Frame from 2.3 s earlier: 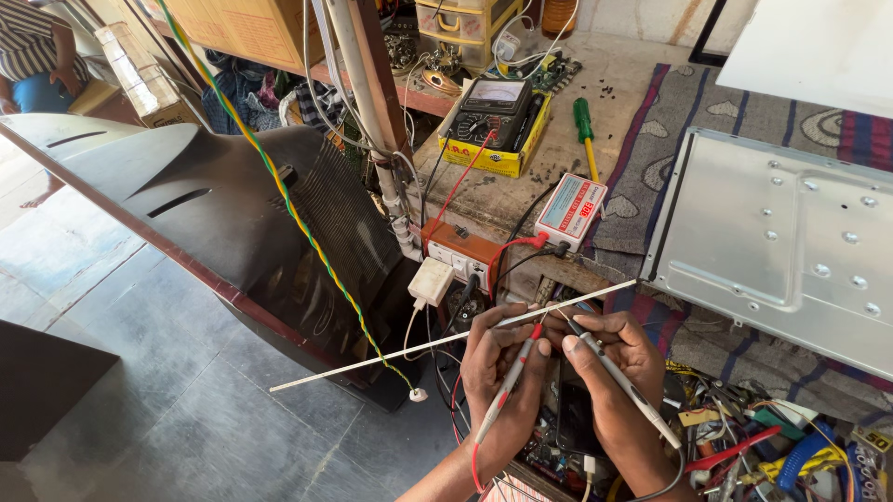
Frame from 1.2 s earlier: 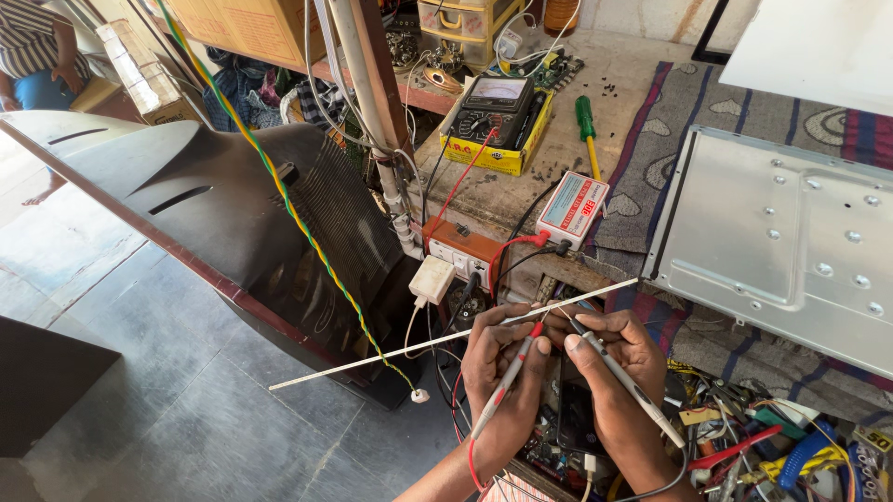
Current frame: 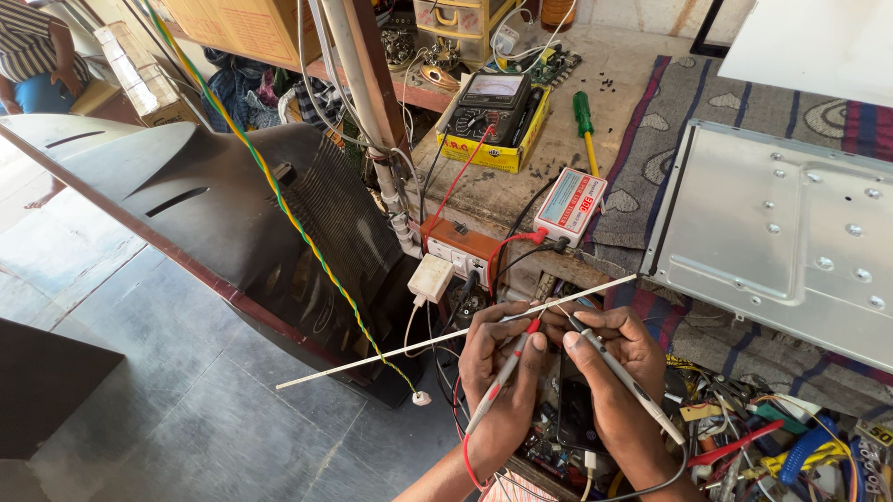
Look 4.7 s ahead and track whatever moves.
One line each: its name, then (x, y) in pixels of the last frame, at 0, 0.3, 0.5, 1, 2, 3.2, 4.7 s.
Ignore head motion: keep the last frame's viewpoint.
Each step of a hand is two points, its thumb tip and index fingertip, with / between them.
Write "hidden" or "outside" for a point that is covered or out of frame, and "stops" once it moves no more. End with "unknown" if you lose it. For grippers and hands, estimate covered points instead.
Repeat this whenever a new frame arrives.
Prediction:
long thin white LED strip: (456, 333) (462, 331) (467, 328) (448, 347) (445, 347) (442, 353) (434, 362)
grey test probe with red tip: (504, 375) (509, 372) (515, 369) (493, 390) (493, 389) (488, 396) (481, 404)
grey test probe with black tip: (627, 379) (631, 376) (637, 373) (616, 395) (617, 394) (614, 401) (609, 407)
left hand: (541, 336)/(532, 331) (548, 333)/(536, 329) (551, 331)/(541, 324) (533, 349)/(525, 341) (530, 351)/(520, 343) (528, 359)/(517, 348) (518, 367)/(508, 358)
right hand: (575, 334)/(578, 319) (578, 331)/(583, 316) (583, 328)/(587, 314) (565, 347)/(571, 333) (565, 345)/(568, 332) (560, 353)/(565, 340) (555, 363)/(561, 348)

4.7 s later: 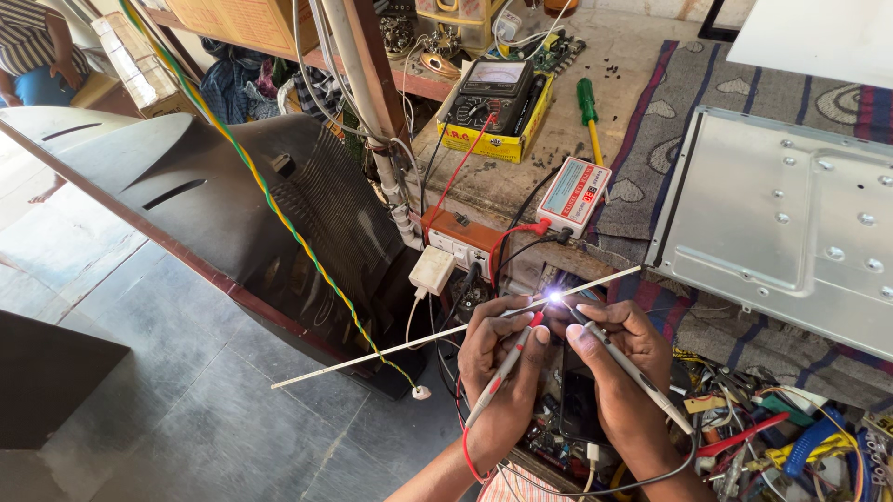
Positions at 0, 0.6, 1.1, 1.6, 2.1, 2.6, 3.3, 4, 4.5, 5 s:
long thin white LED strip: (456, 329) (456, 327) (456, 328) (456, 328) (456, 326) (451, 332) (452, 342) (432, 362) stops
grey test probe with red tip: (505, 368) (505, 368) (505, 368) (504, 367) (504, 367) (500, 373) (491, 384) (469, 406) stops
grey test probe with black tip: (633, 371) (633, 369) (633, 369) (634, 368) (633, 367) (629, 373) (621, 387) (599, 409) stops
left hand: (541, 331)/(531, 323) (542, 330)/(531, 322) (542, 330)/(531, 322) (542, 329)/(531, 321) (543, 329)/(532, 321) (538, 336)/(527, 326) (524, 347)/(516, 340) (504, 367)/(496, 359) stops
right hand: (577, 329)/(583, 315) (577, 327)/(582, 314) (577, 328)/(583, 314) (577, 328)/(583, 314) (579, 327)/(584, 313) (574, 333)/(580, 321) (565, 343)/(569, 328) (546, 365)/(548, 347) stops

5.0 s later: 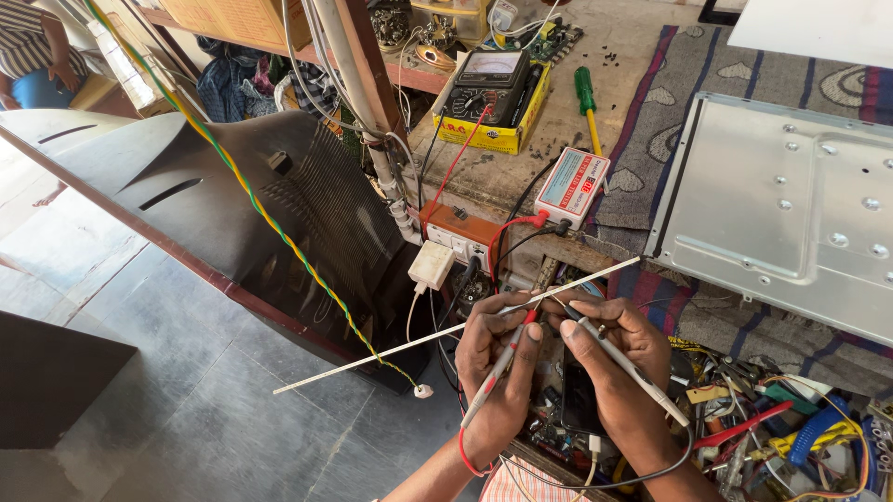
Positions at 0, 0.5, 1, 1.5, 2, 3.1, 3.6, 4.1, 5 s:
long thin white LED strip: (456, 328) (449, 337) (435, 354) (411, 376) (387, 399) (296, 384) (296, 373) (277, 367) (380, 324)
grey test probe with red tip: (500, 367) (484, 379) (469, 396) (451, 421) (427, 448) (358, 424) (366, 416) (381, 393) (404, 359)
grey test probe with black tip: (627, 365) (619, 376) (605, 395) (592, 417) (573, 440) hidden hidden hidden (542, 355)
left hand: (535, 327)/(527, 322) (521, 343)/(516, 336) (504, 359)/(500, 352) (488, 383)/(481, 376) (465, 408)/(459, 401) (394, 399)/(390, 389) (390, 391)/(387, 380) unknown
right hand: (573, 325)/(575, 309) (562, 337)/(566, 323) (547, 355)/(549, 341) (531, 377)/(535, 365) (518, 396)/(524, 386) (269, 394)/(273, 371) (218, 391)/(230, 373) (233, 364)/(248, 357) (490, 312)/(495, 304)

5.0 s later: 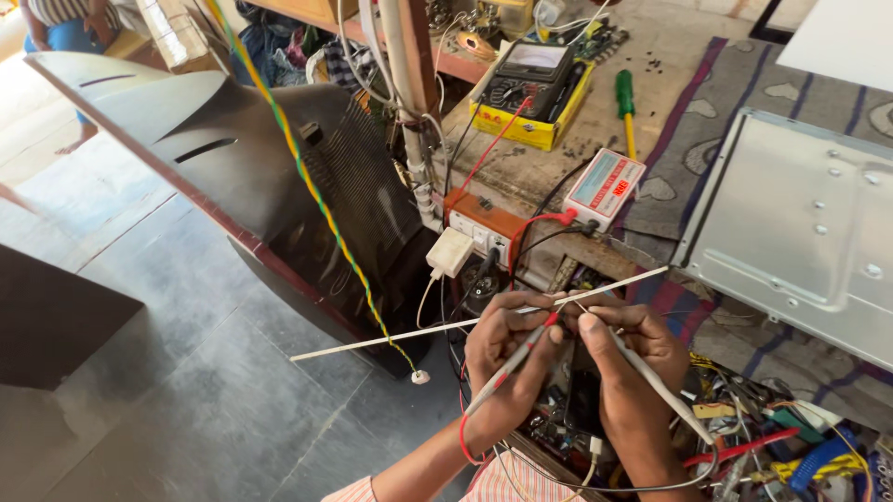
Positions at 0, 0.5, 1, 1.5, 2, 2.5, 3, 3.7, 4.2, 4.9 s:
long thin white LED strip: (480, 321) (488, 333) (495, 335) (510, 336) (517, 333) (515, 331) (513, 332) stops
grey test probe with red tip: (512, 363) (529, 379) (537, 381) (546, 380) (546, 378) (547, 377) (543, 377) (540, 380) (543, 380) (528, 382)
grey test probe with black tip: (650, 376) (670, 392) (681, 394) (694, 395) (699, 394) (697, 391) (692, 389) (688, 393) (689, 392) (680, 397)
left hand: (559, 331)/(548, 323) (574, 345)/(560, 335) (581, 348)/(569, 340) (590, 347)/(581, 340) (589, 342)/(579, 335) (590, 340)/(579, 336) (585, 341)/(576, 337) (584, 345)/(573, 341) (585, 343)/(572, 338) (569, 342)/(561, 341)
right hand: (594, 324)/(599, 316) (610, 334)/(613, 326) (619, 333)/(620, 329) (628, 333)/(631, 327) (632, 332)/(632, 325) (629, 332)/(631, 323) (625, 331)/(625, 322) (620, 336)/(621, 328) (620, 335)/(623, 326) (613, 338)/(614, 328)

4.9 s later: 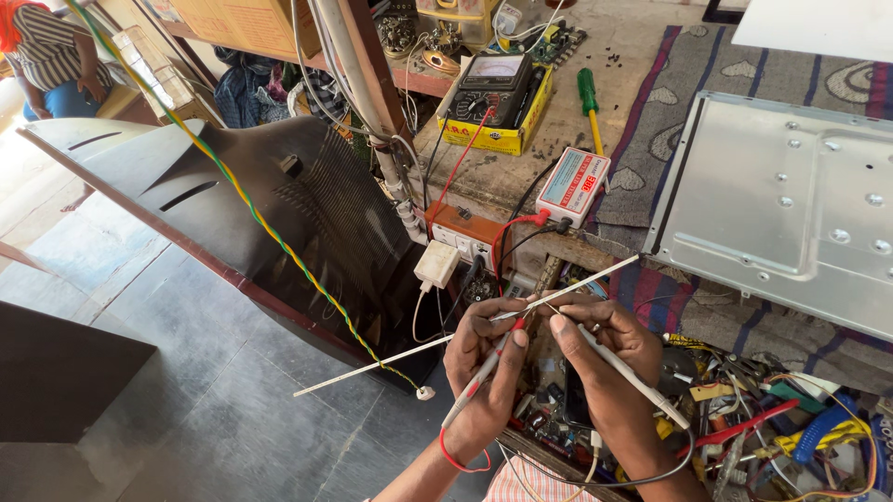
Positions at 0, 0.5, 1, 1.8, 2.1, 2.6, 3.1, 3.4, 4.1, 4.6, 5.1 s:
long thin white LED strip: (466, 330) (466, 336) (466, 334) (454, 342) (453, 339) (455, 339) (453, 341) (453, 341) (446, 341) (445, 340) (444, 348)
grey test probe with red tip: (484, 371) (488, 376) (489, 376) (466, 385) (463, 383) (465, 382) (466, 383) (466, 383) (452, 387) stops
grey test probe with black tip: (625, 370) (626, 373) (627, 371) (607, 381) (605, 379) (603, 379) (602, 379) (602, 380) (593, 382) stops
left hand: (518, 331)/(511, 330) (523, 335)/(517, 332) (523, 335)/(517, 332) (502, 343)/(495, 342) (499, 342)/(493, 339) (500, 342)/(494, 340) (502, 344)/(494, 343) (501, 342)/(493, 344) (486, 344)/(481, 342) (485, 346)/(479, 345) (487, 351)/(482, 349)
right hand: (562, 323)/(563, 313) (563, 328)/(566, 316) (564, 328)/(565, 315) (548, 335)/(549, 321) (545, 334)/(548, 320) (542, 336)/(545, 321) (541, 334)/(542, 321) (541, 336)/(542, 322) (533, 337)/(534, 322) stops

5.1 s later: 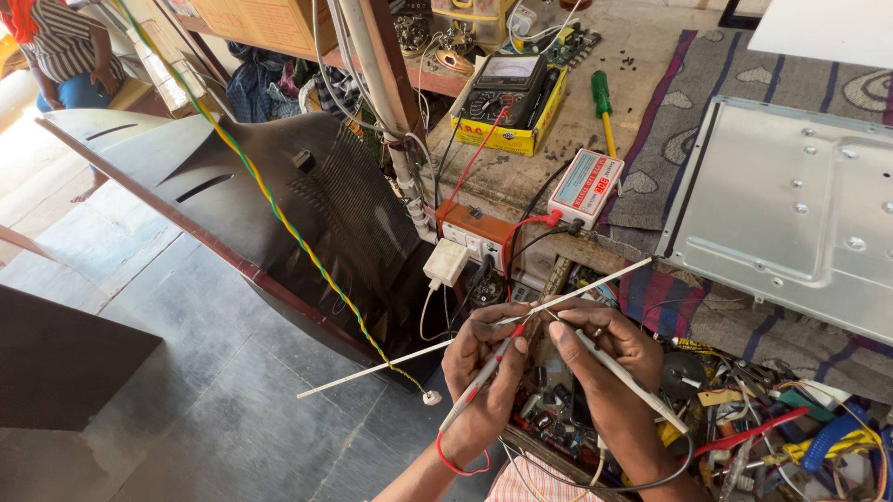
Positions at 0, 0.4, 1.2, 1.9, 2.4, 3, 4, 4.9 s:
long thin white LED strip: (474, 333) (479, 335) (474, 337) (479, 346) (489, 361) (489, 356) (488, 353) (500, 347)
grey test probe with red tip: (483, 375) (487, 377) (485, 380) (492, 390) (488, 412) (488, 403) (489, 401) (510, 390)
grey test probe with black tip: (622, 374) (629, 376) (622, 376) (635, 382) (646, 402) (641, 398) (633, 394) (674, 375)
left hand: (518, 337)/(512, 335) (522, 339)/(516, 337) (521, 341)/(514, 342) (528, 350)/(518, 346) (528, 372)/(519, 363) (526, 362)/(516, 362) (527, 362)/(520, 361) (546, 354)/(535, 350)
right hand: (562, 330)/(562, 315) (567, 332)/(567, 317) (561, 334)/(562, 322) (567, 341)/(568, 327) (576, 358)/(577, 342) (573, 353)/(574, 336) (565, 355)/(565, 338) (611, 325)/(609, 311)

